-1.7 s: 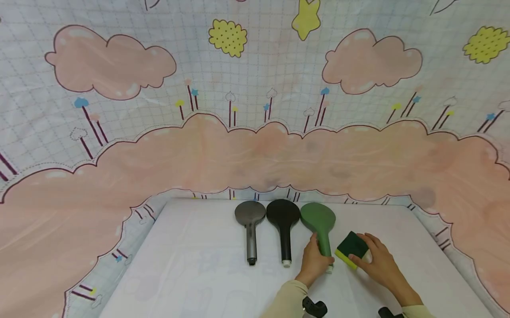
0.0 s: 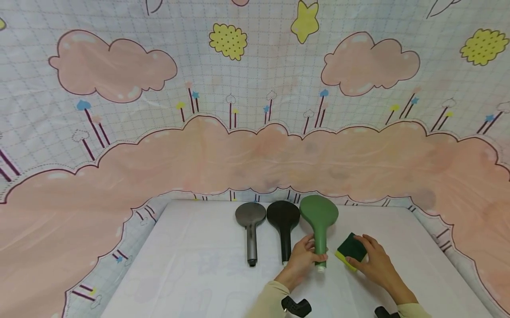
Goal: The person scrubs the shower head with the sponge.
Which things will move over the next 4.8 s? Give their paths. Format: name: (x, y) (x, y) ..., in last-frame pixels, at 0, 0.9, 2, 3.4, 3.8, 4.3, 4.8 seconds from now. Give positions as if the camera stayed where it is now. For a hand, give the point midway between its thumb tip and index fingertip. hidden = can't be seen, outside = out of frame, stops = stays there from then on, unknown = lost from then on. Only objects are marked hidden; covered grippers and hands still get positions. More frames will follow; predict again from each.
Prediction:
green shower head: (320, 221) (316, 216) (294, 208) (288, 207) stops
green and yellow sponge: (351, 251) (350, 250) (339, 231) (317, 214) (312, 218) (315, 213) (315, 213)
left hand: (318, 244) (311, 245) (281, 232) (273, 232) (272, 234) (272, 234) (270, 238)
right hand: (344, 248) (342, 251) (330, 232) (308, 220) (301, 222) (305, 217) (304, 218)

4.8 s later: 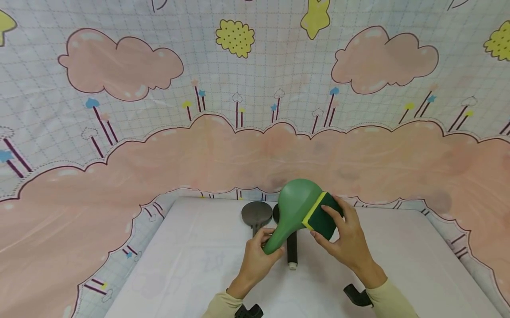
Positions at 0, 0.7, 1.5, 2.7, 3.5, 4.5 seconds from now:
green shower head: (295, 211) (295, 214) (298, 220) (297, 224) stops
left hand: (276, 239) (274, 242) (273, 248) (276, 252) (276, 250) (278, 248)
right hand: (311, 220) (310, 227) (321, 218) (322, 215) (315, 220) (310, 218)

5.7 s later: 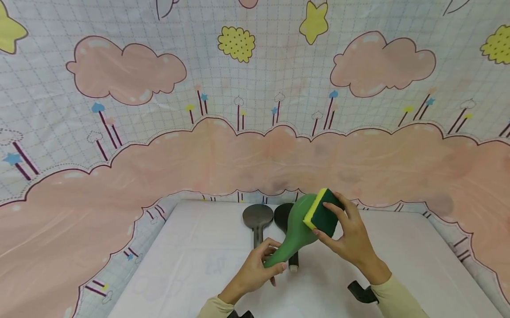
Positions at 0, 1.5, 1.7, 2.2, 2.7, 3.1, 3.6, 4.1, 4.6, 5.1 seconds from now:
left hand: (280, 256) (277, 249) (278, 249) (277, 250) (276, 248) (274, 247) (274, 248) (276, 245) (275, 247) (271, 251)
right hand: (313, 218) (322, 212) (321, 215) (313, 224) (311, 226) (319, 217) (320, 220) (312, 227) (316, 225) (324, 222)

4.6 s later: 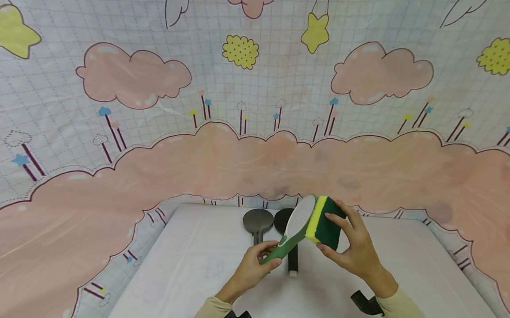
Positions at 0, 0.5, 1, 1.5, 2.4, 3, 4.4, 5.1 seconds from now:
green shower head: (296, 227) (297, 231) (297, 229) (298, 234) (297, 228) (294, 220) (296, 214) (294, 217)
green and yellow sponge: (324, 222) (331, 220) (332, 223) (335, 223) (332, 217) (320, 225) (313, 232) (318, 225)
left hand: (275, 251) (272, 255) (272, 252) (270, 256) (276, 253) (278, 250) (283, 242) (281, 246)
right hand: (316, 229) (324, 226) (325, 228) (326, 227) (324, 225) (310, 234) (302, 242) (307, 234)

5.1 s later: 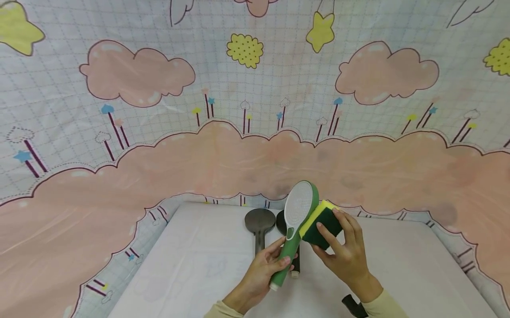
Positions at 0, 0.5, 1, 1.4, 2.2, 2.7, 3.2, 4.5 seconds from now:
green shower head: (297, 217) (297, 213) (297, 213) (298, 217) (297, 209) (297, 205) (298, 205) (289, 205)
green and yellow sponge: (321, 225) (314, 234) (313, 234) (322, 226) (314, 234) (306, 245) (309, 243) (303, 251)
left hand: (284, 245) (283, 240) (283, 241) (285, 246) (282, 239) (283, 232) stops
right hand: (310, 234) (302, 244) (303, 245) (311, 236) (302, 244) (295, 254) (297, 252) (290, 261)

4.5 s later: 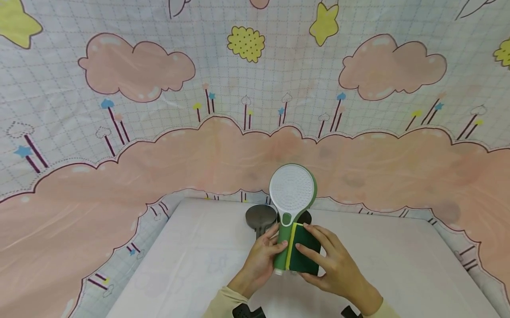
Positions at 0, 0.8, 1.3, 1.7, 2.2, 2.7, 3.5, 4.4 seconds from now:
green shower head: (290, 202) (295, 208) (301, 217) (302, 219) (301, 219) (302, 222) (303, 223) (306, 228)
green and yellow sponge: (304, 248) (309, 237) (321, 226) (330, 217) (322, 223) (329, 217) (324, 219) (333, 214)
left hand: (282, 231) (280, 235) (282, 242) (282, 244) (285, 247) (284, 249) stops
right hand: (291, 259) (297, 247) (308, 234) (317, 225) (309, 231) (317, 225) (312, 226) (320, 220)

